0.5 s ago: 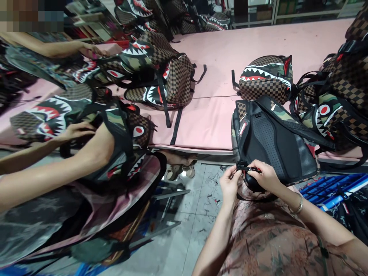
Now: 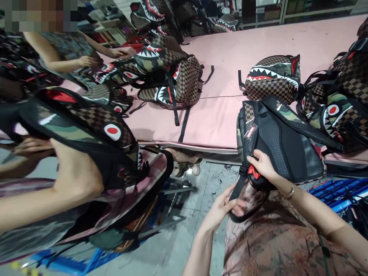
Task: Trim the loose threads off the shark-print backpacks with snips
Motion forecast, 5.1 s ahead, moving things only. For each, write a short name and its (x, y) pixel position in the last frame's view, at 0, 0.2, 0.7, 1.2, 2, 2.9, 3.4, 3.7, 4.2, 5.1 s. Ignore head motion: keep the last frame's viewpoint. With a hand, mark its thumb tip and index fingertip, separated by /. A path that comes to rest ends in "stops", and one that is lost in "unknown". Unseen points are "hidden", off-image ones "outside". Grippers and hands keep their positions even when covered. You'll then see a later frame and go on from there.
red-handled thread snips: (254, 160) (256, 152) (273, 164) (264, 173) (283, 169) (268, 170) (265, 169) (277, 175) (253, 142) (247, 144)
right hand: (248, 157)/(251, 160) (251, 153)/(253, 156) (270, 165)/(269, 161) (258, 176)/(254, 172) (273, 175)/(273, 175) (274, 173)/(268, 169) (270, 172)/(264, 169) (274, 173)/(270, 172) (252, 143)/(252, 141) (248, 143)/(248, 144)

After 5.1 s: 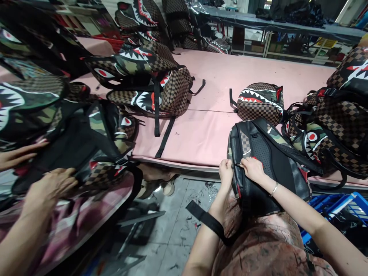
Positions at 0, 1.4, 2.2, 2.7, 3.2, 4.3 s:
shark-print backpack with black padded back: (266, 167) (261, 175) (258, 173) (254, 172) (251, 170) (247, 170)
red-handled thread snips: (241, 165) (262, 174) (254, 169) (245, 157) (238, 155) (232, 155)
left hand: (229, 161)/(231, 166) (244, 183)/(241, 172) (240, 183)/(239, 171) (228, 185)/(230, 172) (223, 184)/(227, 171) (221, 181)/(227, 170)
right hand: (243, 165)/(243, 165) (256, 162)/(256, 164) (247, 170)/(250, 169) (241, 164)/(243, 162) (235, 164)/(236, 161) (230, 166)/(230, 163)

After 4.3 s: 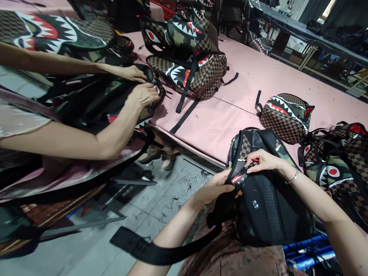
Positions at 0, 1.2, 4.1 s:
shark-print backpack with black padded back: (267, 187) (269, 188) (270, 195)
red-handled thread snips: (252, 163) (260, 158) (341, 227)
left hand: (237, 188)/(243, 177) (236, 171)/(240, 178) (248, 228)/(241, 222)
right hand: (248, 174)/(247, 170) (254, 166)/(252, 161) (333, 228)/(323, 223)

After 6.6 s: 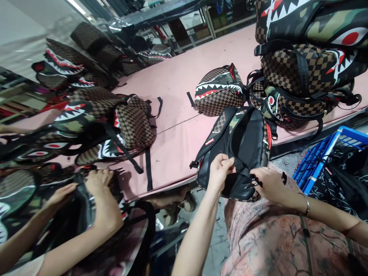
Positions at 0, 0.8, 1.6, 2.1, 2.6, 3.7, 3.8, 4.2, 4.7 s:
red-handled thread snips: (255, 180) (261, 163) (257, 162) (259, 166) (261, 166) (260, 166) (260, 166) (257, 172) (254, 172)
left hand: (236, 159)/(230, 163) (241, 161)/(235, 167) (244, 161)/(237, 166) (244, 161)/(237, 166) (245, 162)/(238, 167) (247, 161)/(240, 166) (246, 161)/(239, 166) (234, 159)/(231, 163) (245, 179)/(243, 173)
right hand: (254, 186)/(250, 179) (258, 165)/(256, 164) (257, 163)/(254, 161) (259, 169)/(256, 164) (258, 166)/(255, 164) (260, 167)/(258, 166) (261, 165)/(259, 165) (248, 179)/(250, 177) (248, 176)/(250, 175)

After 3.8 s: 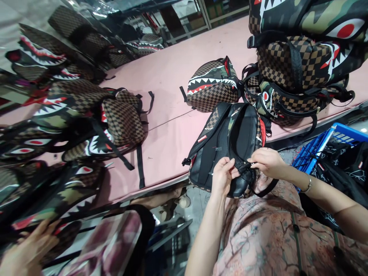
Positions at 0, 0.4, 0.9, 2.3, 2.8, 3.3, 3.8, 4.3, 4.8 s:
red-handled thread snips: (250, 164) (248, 170) (245, 170) (250, 173) (253, 168) (247, 161) (257, 168) (264, 159) (260, 168)
left hand: (236, 159)/(229, 165) (224, 157)/(221, 161) (235, 178)/(233, 172) (234, 176)/(233, 181) (242, 181)/(241, 177) (245, 180)/(245, 179) (241, 172)/(242, 173) (241, 170)/(239, 174) (242, 170)/(242, 173)
right hand: (251, 164)/(249, 163) (239, 177)/(241, 175) (239, 174)/(241, 174) (245, 175)/(245, 176) (247, 172)/(245, 171) (240, 169)/(247, 171) (248, 169)/(244, 168) (253, 162)/(253, 163) (256, 171)/(254, 169)

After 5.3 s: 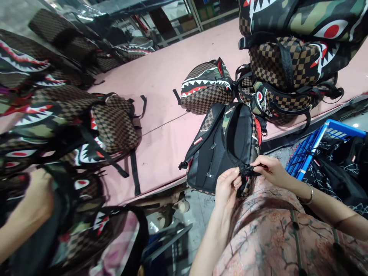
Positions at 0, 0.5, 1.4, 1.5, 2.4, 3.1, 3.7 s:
shark-print backpack with black padded back: (223, 148) (223, 148) (224, 149) (222, 149) (215, 149) (213, 150) (217, 150)
red-handled thread snips: (258, 167) (254, 169) (254, 174) (254, 157) (243, 168) (242, 166) (239, 158)
left hand: (240, 169)/(239, 174) (239, 170)/(234, 176) (216, 173)/(221, 168) (225, 177)/(229, 170) (222, 176)/(226, 174) (225, 179)/(230, 179) (227, 179)/(228, 175)
right hand: (254, 167)/(252, 169) (252, 172)/(249, 168) (244, 180)/(248, 183) (240, 166)/(245, 169) (242, 170)/(238, 166) (236, 167)/(233, 167) (231, 161)/(232, 155)

